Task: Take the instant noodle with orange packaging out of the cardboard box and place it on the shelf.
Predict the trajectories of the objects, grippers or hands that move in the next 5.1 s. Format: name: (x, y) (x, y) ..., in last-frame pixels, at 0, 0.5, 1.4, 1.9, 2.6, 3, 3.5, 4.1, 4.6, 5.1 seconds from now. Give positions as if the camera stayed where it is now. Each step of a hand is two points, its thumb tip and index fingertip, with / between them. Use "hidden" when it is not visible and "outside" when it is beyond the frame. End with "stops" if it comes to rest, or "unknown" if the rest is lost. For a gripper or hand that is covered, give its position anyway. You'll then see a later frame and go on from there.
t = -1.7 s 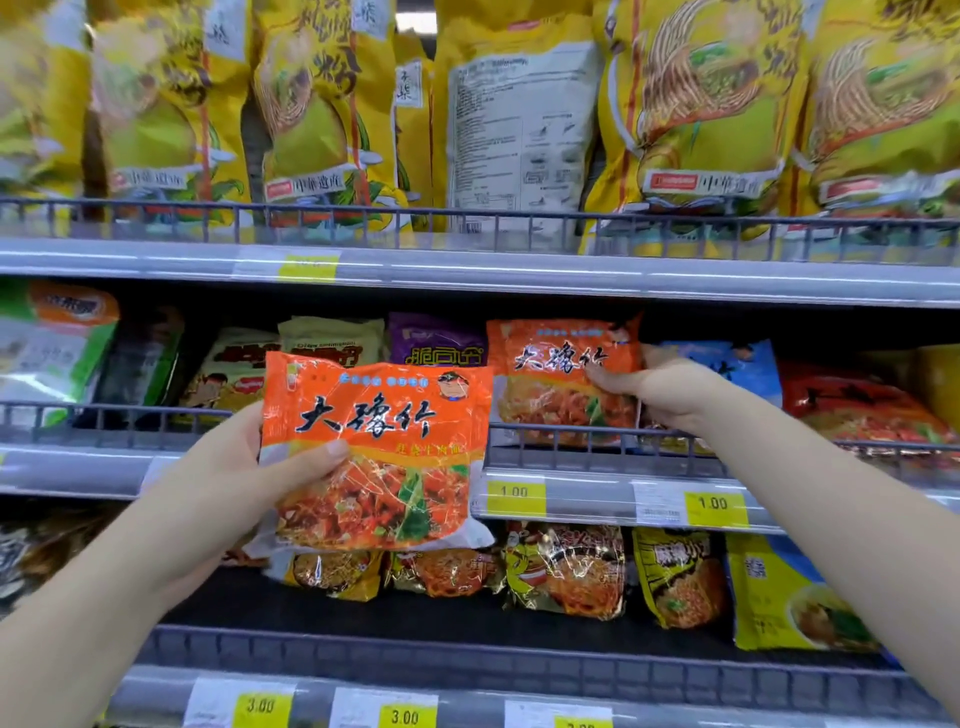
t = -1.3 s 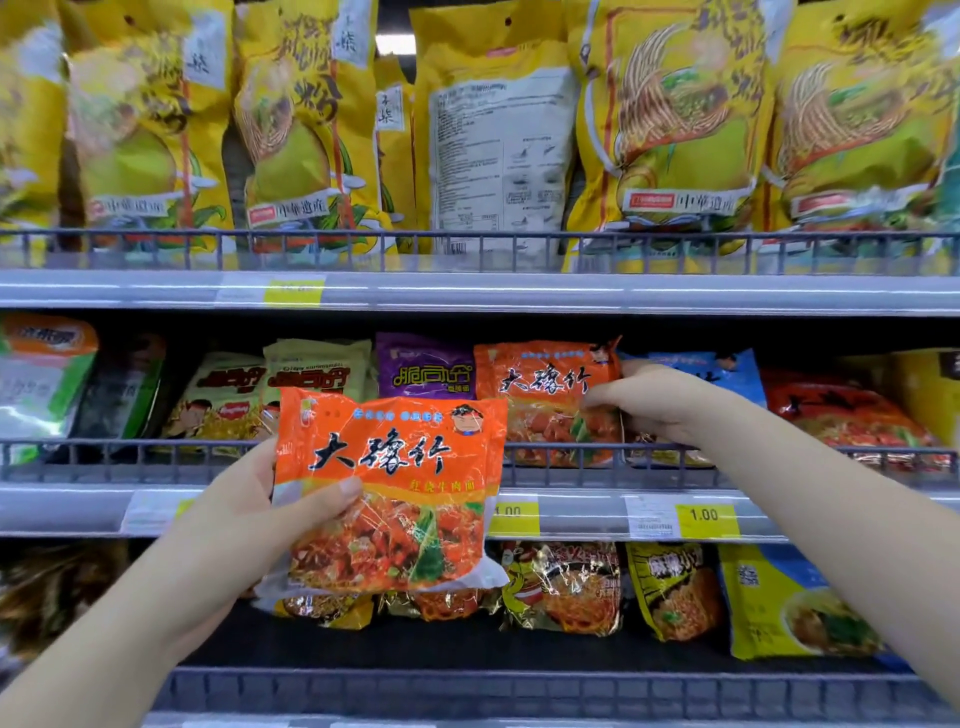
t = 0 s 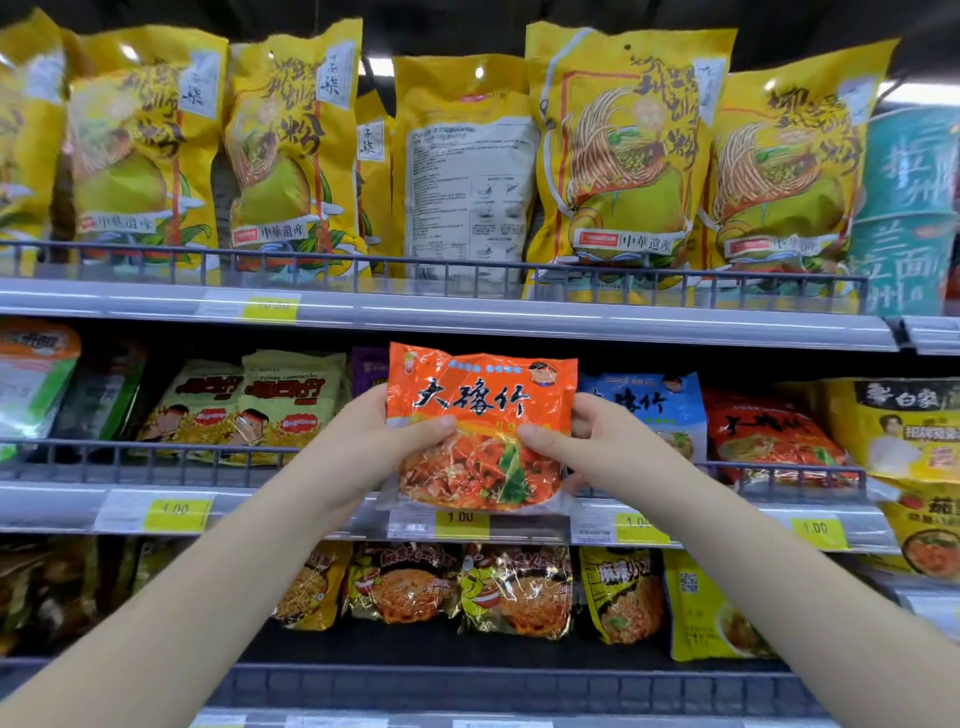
orange instant noodle packet: (480, 429) (504, 396) (507, 417) stops
left hand: (459, 426)/(446, 407) (486, 399)/(444, 348) (474, 430)/(429, 389) (464, 443)/(456, 401) outside outside outside unknown
right hand: (518, 426)/(531, 421) (539, 376)/(561, 388) (541, 415)/(585, 405) (543, 438)/(560, 433) outside outside outside outside outside unknown

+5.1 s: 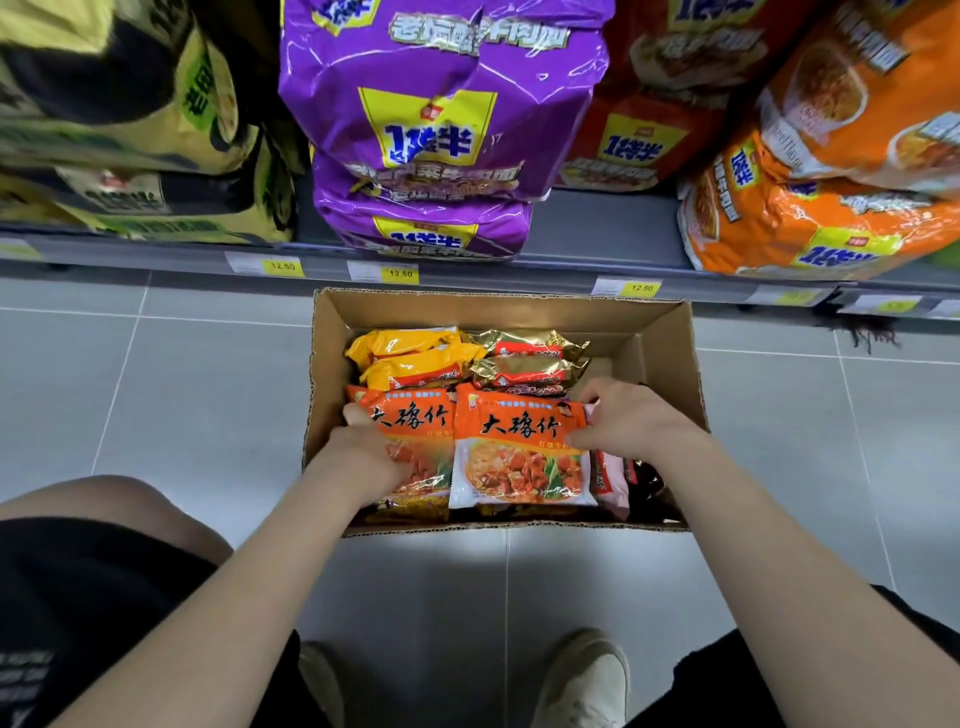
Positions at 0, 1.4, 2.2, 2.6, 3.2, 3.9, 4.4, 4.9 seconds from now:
orange instant noodle packet: (519, 449) (522, 447) outside hidden hidden hidden hidden hidden
orange instant noodle packet: (405, 443) (407, 426) outside hidden hidden hidden hidden hidden
left hand: (413, 465)/(358, 418) (407, 442)/(393, 412) (220, 16)/outside unknown
right hand: (565, 440)/(576, 404) (524, 446)/(571, 430) outside unknown

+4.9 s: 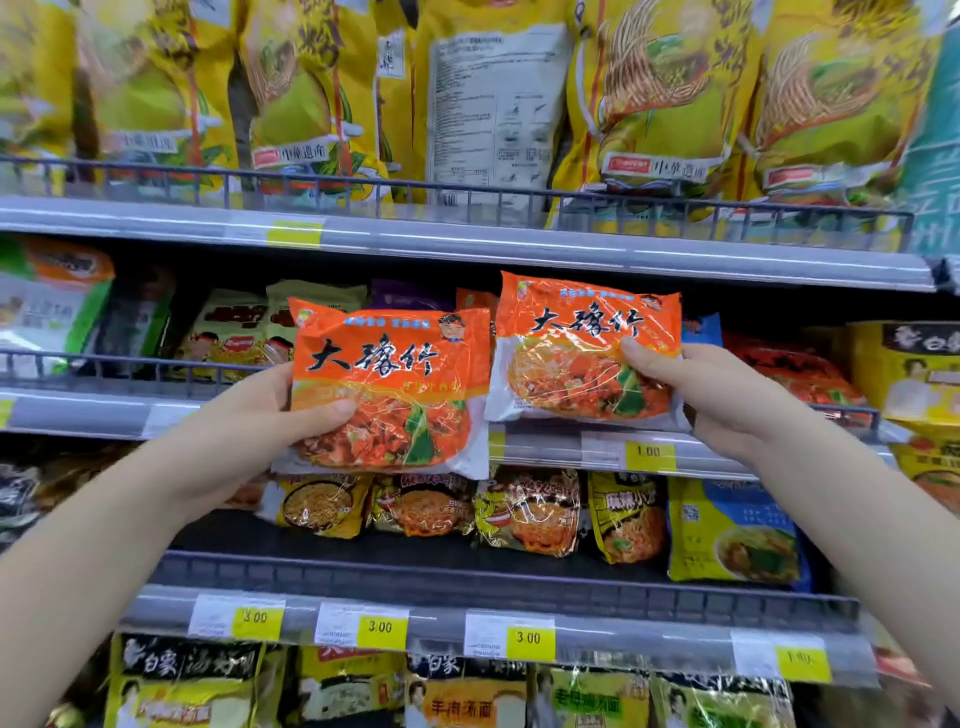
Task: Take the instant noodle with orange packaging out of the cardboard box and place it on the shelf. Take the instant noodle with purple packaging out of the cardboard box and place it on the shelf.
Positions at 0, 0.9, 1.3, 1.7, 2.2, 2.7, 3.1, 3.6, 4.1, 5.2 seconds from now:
orange instant noodle packet: (586, 351) (522, 341) (541, 349) (580, 349) (580, 349) hidden hidden hidden hidden hidden
orange instant noodle packet: (389, 386) (348, 386) (396, 370) (478, 337) (524, 325) (530, 336) (529, 349) (534, 342) hidden hidden
left hand: (364, 410)/(370, 383) (321, 411)/(324, 379) (370, 389)/(368, 362) (457, 353)/(450, 335) (510, 332)/(489, 316) (507, 345)/(466, 308) (504, 361)/(449, 327) (479, 364)/(467, 329) (433, 602)/(421, 571) outside
right hand: (610, 332)/(607, 368) (537, 344)/(560, 335) (535, 358)/(578, 367) (586, 308)/(612, 325) (564, 316)/(586, 305) (561, 335)/(588, 322) (563, 356)/(595, 347) (585, 358)/(604, 330) (492, 589)/(494, 559) outside

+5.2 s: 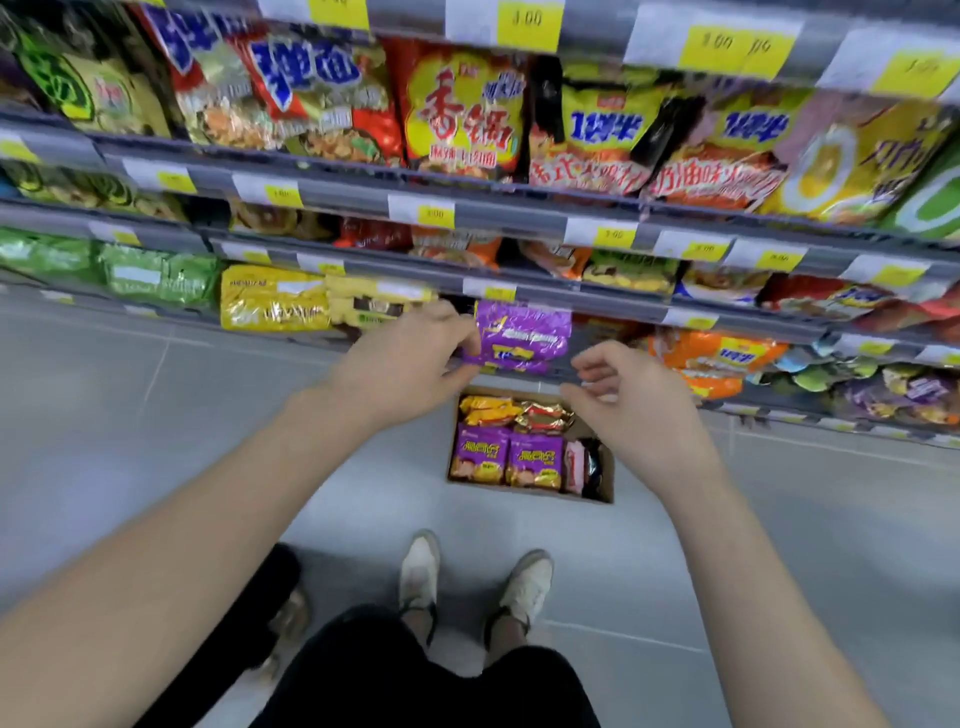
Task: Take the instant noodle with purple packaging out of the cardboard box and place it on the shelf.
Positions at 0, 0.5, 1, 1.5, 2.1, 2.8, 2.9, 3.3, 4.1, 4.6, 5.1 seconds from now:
purple instant noodle packet: (480, 455) (480, 455) (480, 455) (480, 455) (493, 459) (491, 457) (490, 458) (491, 454) (585, 163) hidden hidden
purple instant noodle packet: (534, 461) (534, 461) (534, 461) (534, 461) (534, 465) (535, 466) (533, 467) (535, 462) (784, 196) hidden hidden
left hand: (476, 366)/(473, 350) (488, 435)/(487, 422) (478, 442)/(476, 435) (484, 457)/(467, 428) (488, 459)/(469, 432) (483, 456)/(476, 438) (484, 457)/(475, 437) (482, 451)/(475, 435) (483, 218)/(488, 156) unknown
right hand: (567, 390)/(573, 368) (548, 439)/(550, 427) (531, 445)/(530, 434) (536, 449)/(540, 442) (541, 455)/(552, 445) (537, 462)/(556, 462) (535, 465)/(552, 464) (529, 455)/(545, 456) (800, 208)/(757, 210) unknown

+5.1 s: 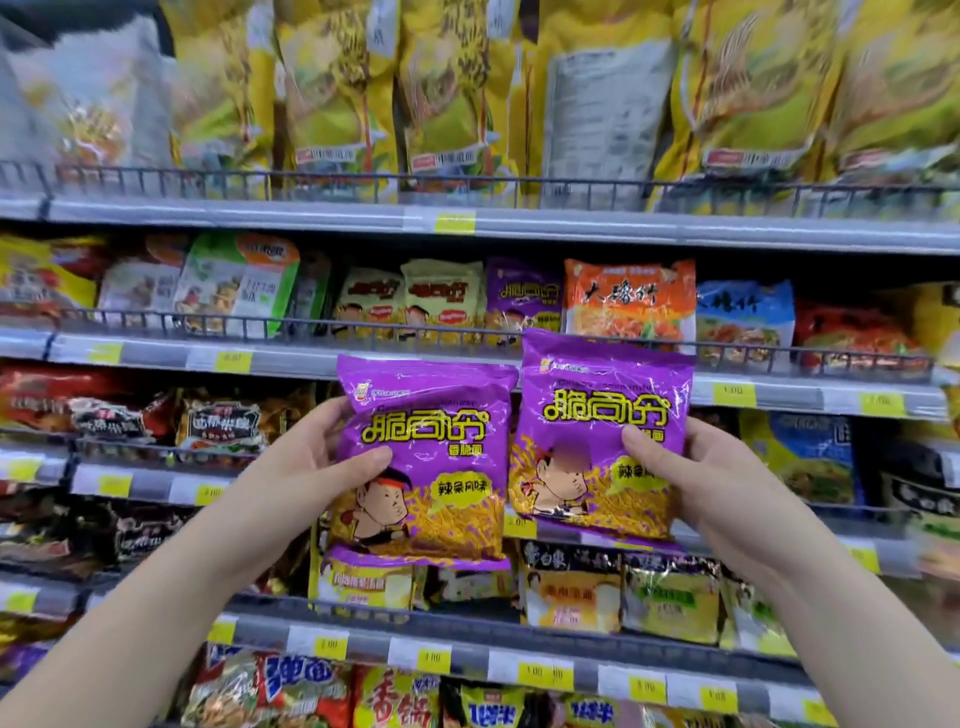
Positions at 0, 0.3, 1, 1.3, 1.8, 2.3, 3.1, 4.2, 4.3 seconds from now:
purple instant noodle packet: (425, 462) (427, 415) (443, 342) (465, 295) (501, 284) (515, 293) (515, 305) hidden hidden
purple instant noodle packet: (600, 438) (592, 384) (566, 329) (584, 334) (560, 370) (557, 387) (562, 411) (486, 289) (484, 287)
left hand: (397, 456)/(393, 394) (400, 402)/(399, 357) (432, 334)/(433, 305) (445, 296)/(450, 283) (491, 279)/(478, 270) (510, 294)/(488, 274) (503, 309)/(468, 276) (476, 284)/(467, 293) (474, 280)/(459, 289)
right hand: (624, 434)/(611, 423) (615, 380)/(610, 374) (592, 330)/(591, 322) (609, 334)/(604, 326) (583, 367)/(578, 359) (584, 382)/(577, 373) (587, 405)/(584, 398) (507, 275)/(533, 283) (523, 280)/(538, 271)

